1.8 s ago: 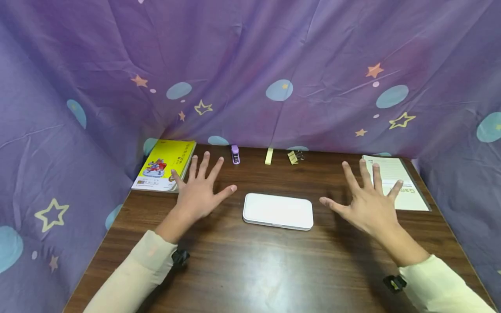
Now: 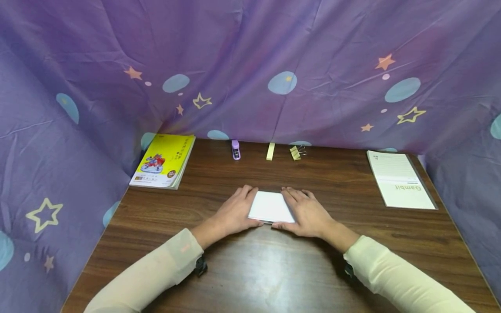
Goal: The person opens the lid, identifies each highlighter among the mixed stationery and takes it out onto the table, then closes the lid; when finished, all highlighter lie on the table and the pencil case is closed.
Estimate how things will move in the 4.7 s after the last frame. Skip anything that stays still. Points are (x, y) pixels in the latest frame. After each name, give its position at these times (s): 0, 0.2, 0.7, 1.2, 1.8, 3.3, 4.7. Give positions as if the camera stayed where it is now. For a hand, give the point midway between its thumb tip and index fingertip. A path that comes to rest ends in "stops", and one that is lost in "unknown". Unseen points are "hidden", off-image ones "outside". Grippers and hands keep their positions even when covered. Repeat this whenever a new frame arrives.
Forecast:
right hand: (284, 206) (284, 206) (283, 206) (285, 203) (288, 199) (297, 192) (292, 201)

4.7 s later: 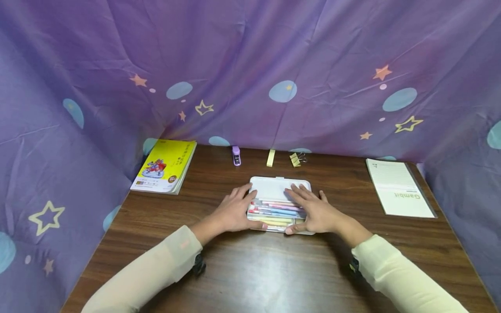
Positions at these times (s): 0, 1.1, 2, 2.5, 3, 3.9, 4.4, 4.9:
pink highlighter: hidden hidden (282, 205) (303, 203) (328, 201) (341, 206) stops
right hand: (291, 207) (288, 207) (294, 204) (312, 203) (327, 199) (342, 204) (339, 203) (322, 191)

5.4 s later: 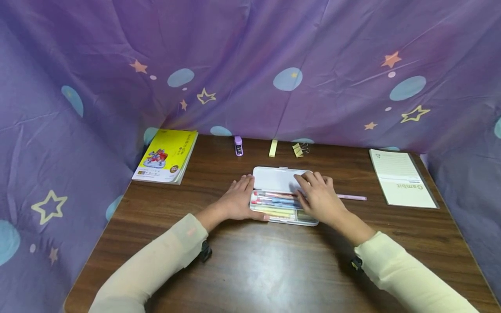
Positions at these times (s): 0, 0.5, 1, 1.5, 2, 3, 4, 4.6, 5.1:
blue highlighter: hidden hidden hidden hidden hidden (284, 198) (342, 197) (343, 202) (342, 202)
right hand: (301, 183) (283, 193) (280, 200) (281, 200) (281, 200) (295, 195) (346, 195) (349, 198) (348, 198)

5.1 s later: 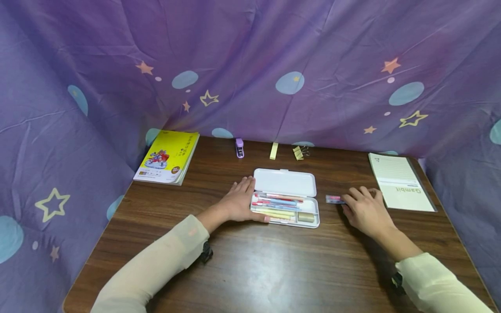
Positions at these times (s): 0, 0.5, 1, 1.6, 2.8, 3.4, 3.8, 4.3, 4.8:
peach highlighter: hidden hidden hidden hidden (297, 197) (332, 199) (346, 207) stops
right hand: (348, 201) (315, 197) (289, 197) (289, 196) (303, 194) (337, 197) (352, 205) stops

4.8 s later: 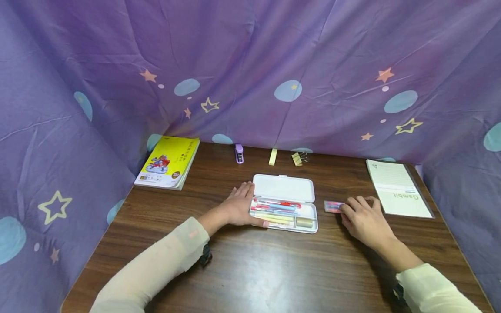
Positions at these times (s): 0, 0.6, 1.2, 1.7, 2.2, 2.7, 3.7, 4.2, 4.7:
right hand: (348, 211) (348, 210) (310, 205) (282, 211) stops

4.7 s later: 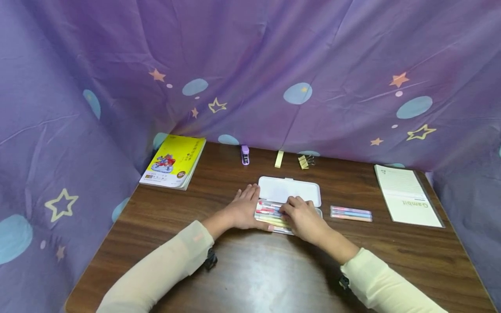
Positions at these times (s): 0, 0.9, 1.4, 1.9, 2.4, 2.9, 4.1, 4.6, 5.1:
light blue highlighter: hidden hidden hidden (290, 209) (316, 210) (347, 218) (348, 221) (352, 221) (352, 221)
right hand: (289, 214) (290, 214) (288, 213) (294, 208) (319, 208) (347, 215) (346, 215) (306, 211) (288, 210)

